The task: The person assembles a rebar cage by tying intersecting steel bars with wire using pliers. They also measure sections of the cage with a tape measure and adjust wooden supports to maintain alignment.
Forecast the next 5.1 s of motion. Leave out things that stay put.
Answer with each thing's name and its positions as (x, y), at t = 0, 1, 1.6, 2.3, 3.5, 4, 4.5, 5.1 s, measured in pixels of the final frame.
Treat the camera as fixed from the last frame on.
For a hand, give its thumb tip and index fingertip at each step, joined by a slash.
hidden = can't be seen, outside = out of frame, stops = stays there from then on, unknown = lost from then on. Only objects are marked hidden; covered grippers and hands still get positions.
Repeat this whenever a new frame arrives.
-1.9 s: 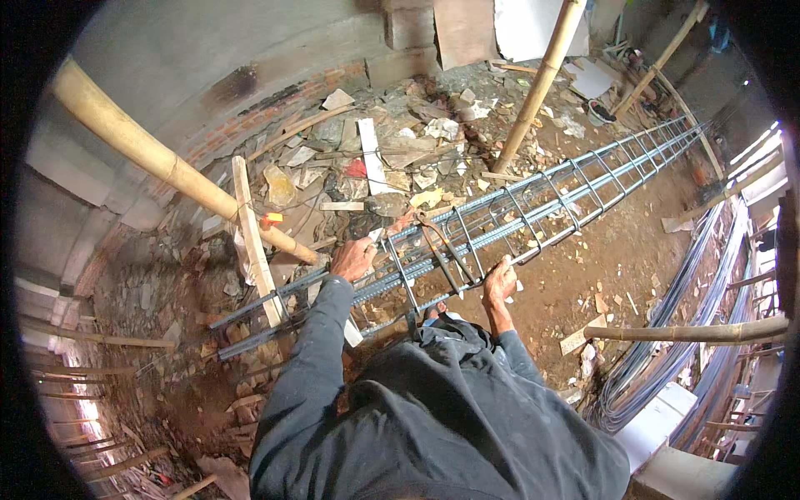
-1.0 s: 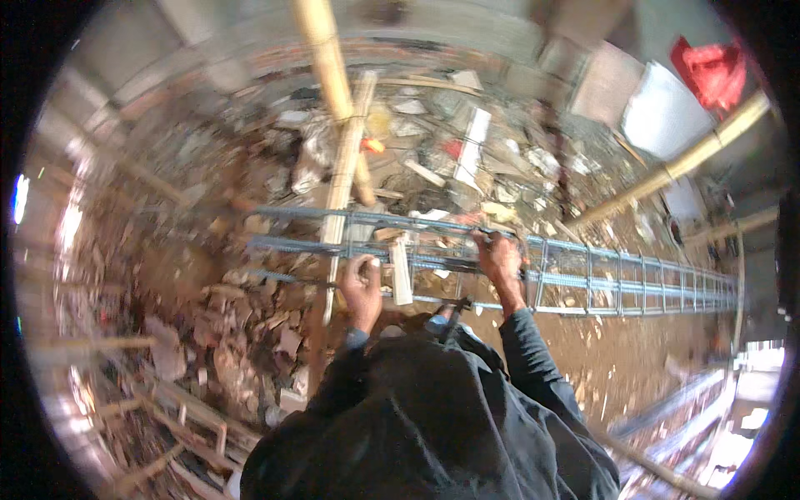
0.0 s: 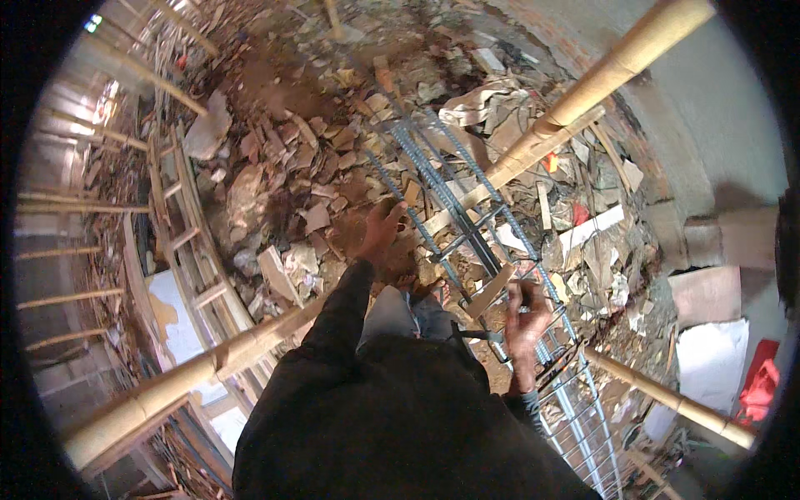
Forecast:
short wooden board: (404, 207) (404, 207) (404, 207) (406, 304) (403, 132) (405, 127) (409, 121) (412, 121)
left hand: (407, 211)/(403, 203) (337, 332)/(313, 299) (324, 303)/(295, 294) (335, 321)/(311, 295) (412, 113)/(410, 121) (411, 115)/(409, 128) (409, 116)/(414, 126) (402, 121)/(405, 127)
right hand: (512, 288)/(517, 286) (394, 272)/(399, 270) (373, 221)/(381, 220) (402, 325)/(408, 327) (423, 292)/(434, 259) (408, 224)/(415, 210) (396, 217)/(402, 206) (393, 219)/(399, 208)

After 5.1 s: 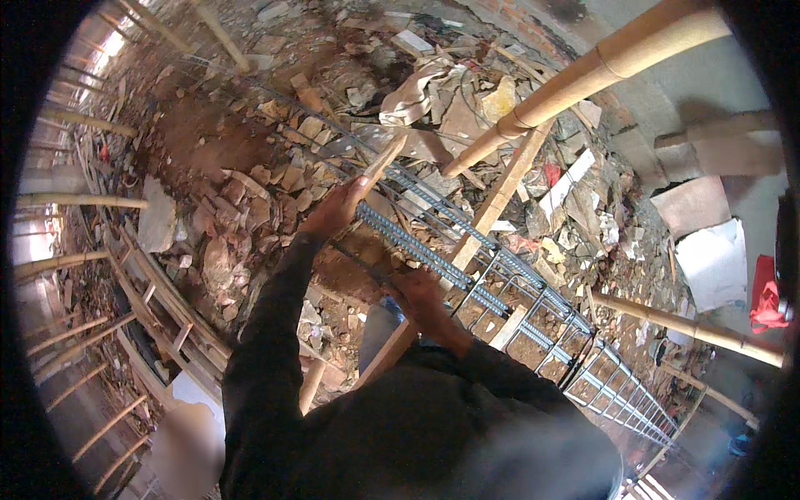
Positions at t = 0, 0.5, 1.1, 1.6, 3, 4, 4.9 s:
short wooden board: (369, 179) (363, 178) (340, 164) (336, 368) (393, 252) stops
orange tape measure: hidden hidden (520, 162) (556, 163) (573, 157) (560, 166) (579, 175)
left hand: (357, 183)/(361, 180) (354, 191)/(358, 179) (335, 192)/(328, 172) (351, 386)/(315, 371) (420, 254)/(400, 220) stops
right hand: (388, 291)/(390, 279) (418, 300)/(420, 286) (515, 171)/(538, 155) (549, 166)/(548, 156) (567, 153)/(571, 154) (566, 156)/(575, 153) (569, 167)/(572, 170)

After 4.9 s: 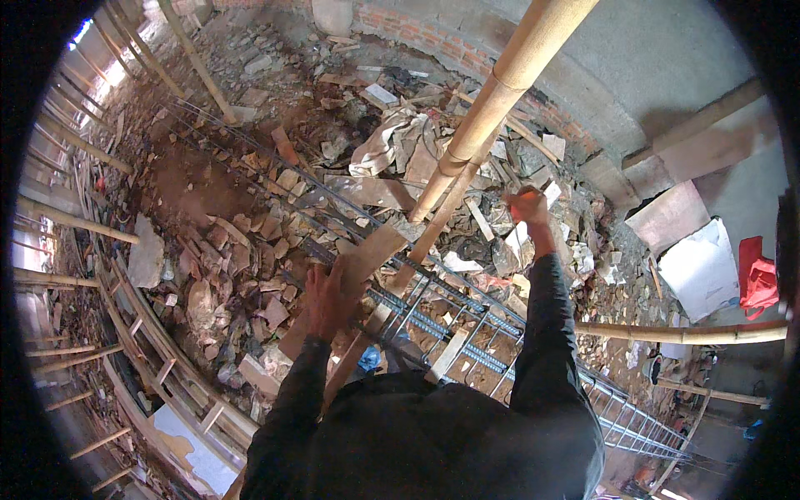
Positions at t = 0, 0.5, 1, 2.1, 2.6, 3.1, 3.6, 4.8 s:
short wooden board: (348, 282) (359, 265) (375, 241) stops
orange tape measure: (525, 201) (509, 205) (501, 211) (490, 198) (480, 204) (491, 197) (498, 210) (461, 211)
left hand: (362, 287)/(343, 255) (378, 255)/(355, 217) (474, 187)/(468, 189) (477, 170)/(472, 167) (472, 178)/(471, 174) (483, 165)/(478, 163) (481, 177)/(481, 174) (467, 186)/(469, 170)
right hand: (510, 193)/(515, 197) (499, 193)/(505, 194) (498, 193)/(501, 194) (493, 184)/(489, 187) (480, 196)/(479, 192) (498, 178)/(493, 183) (508, 192)/(509, 193) (464, 191)/(460, 197)

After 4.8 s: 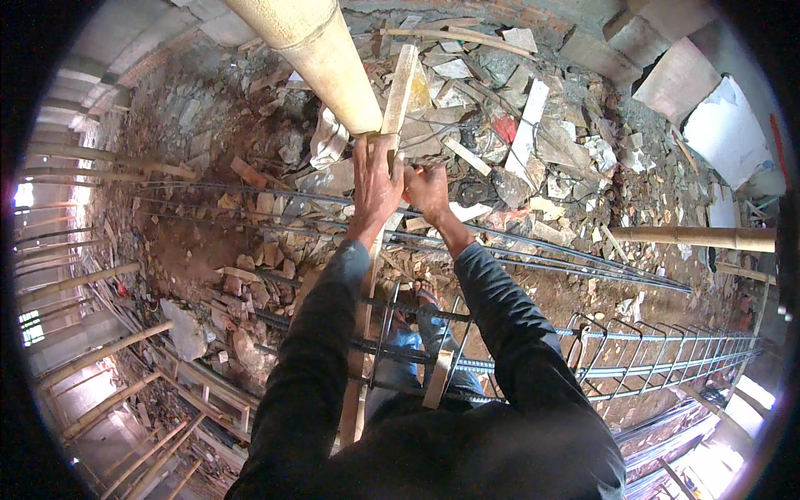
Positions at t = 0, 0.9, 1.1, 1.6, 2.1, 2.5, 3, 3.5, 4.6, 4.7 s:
orange tape measure: (411, 187) (427, 164) (430, 164) (437, 164) (419, 170) (417, 165) (409, 165) (441, 167) (353, 364) (352, 367)
left hand: (399, 159)/(390, 141) (403, 153)/(384, 130) (406, 155)/(385, 133) (402, 152)/(383, 131) (400, 144)/(400, 128) (396, 145)/(398, 135) (391, 143)/(392, 138) (399, 149)/(382, 129) (347, 372)/(342, 351) (344, 372)/(340, 351)
right hand: (404, 163)/(403, 170) (418, 140)/(419, 149) (418, 140)/(418, 152) (429, 138)/(424, 141) (406, 153)/(409, 156) (401, 152)/(410, 154) (398, 151)/(406, 145) (431, 154)/(431, 160) (361, 366)/(323, 343) (362, 366)/(323, 341)

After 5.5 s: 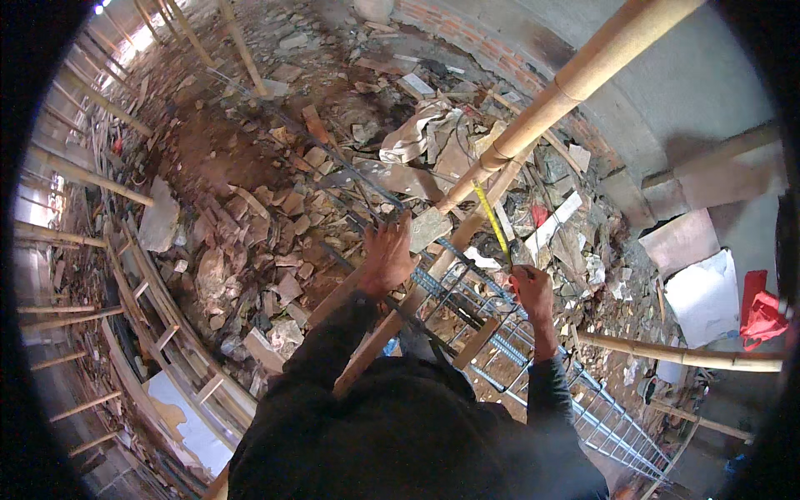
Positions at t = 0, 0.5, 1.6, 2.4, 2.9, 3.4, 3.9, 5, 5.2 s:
short wooden board: (375, 265) (343, 208) (345, 222) (337, 220) (335, 221) (337, 221) (340, 214) (300, 247) (298, 251)
orange tape measure: (516, 281) (458, 240) (467, 256) (468, 252) (467, 253) (470, 254) (473, 254) (417, 317) (418, 315)
left hand: (419, 255)/(403, 210) (368, 162)/(368, 171) (383, 192)/(368, 176) (370, 187)/(362, 174) (375, 192)/(349, 169) (374, 195)/(364, 177) (373, 185)/(360, 165) (320, 248)/(316, 223) (318, 248)/(313, 224)
right hand: (515, 269)/(511, 271) (450, 231)/(452, 233) (460, 248)/(464, 250) (458, 246)/(463, 245) (459, 247)/(462, 245) (462, 249)/(468, 248) (464, 249)/(469, 246) (411, 314)/(418, 312) (410, 313)/(418, 309)

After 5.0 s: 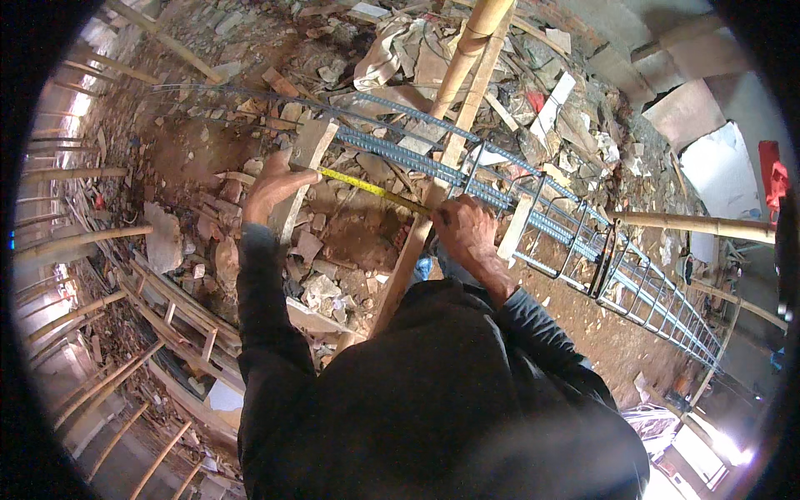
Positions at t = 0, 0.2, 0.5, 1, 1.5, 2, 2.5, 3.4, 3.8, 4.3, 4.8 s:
short wooden board: (298, 187) (297, 192) (298, 192) (299, 200) (301, 199) (302, 204) (303, 204) (301, 202) (303, 196) (333, 139) (326, 144)
orange tape measure: (444, 217) (444, 215) (444, 214) (444, 213) (443, 214) (443, 213) (443, 215) (441, 213) (448, 210) (471, 201) (463, 200)
left hand: (317, 177)/(306, 157) (316, 178)/(304, 159) (316, 181)/(302, 154) (321, 183)/(297, 156) (321, 178)/(306, 160) (321, 175)/(309, 161) (320, 176)/(309, 161) (322, 183)/(312, 163) (323, 182)/(309, 157) (352, 165)/(329, 147) (344, 169)/(326, 148)
right hand: (436, 215)/(443, 212) (435, 214)/(441, 209) (435, 213)/(442, 209) (437, 212)/(442, 210) (435, 210)/(444, 208) (434, 210)/(444, 210) (438, 210)/(445, 210) (435, 210)/(444, 210) (438, 209)/(447, 207) (447, 196)/(461, 190) (447, 200)/(463, 195)

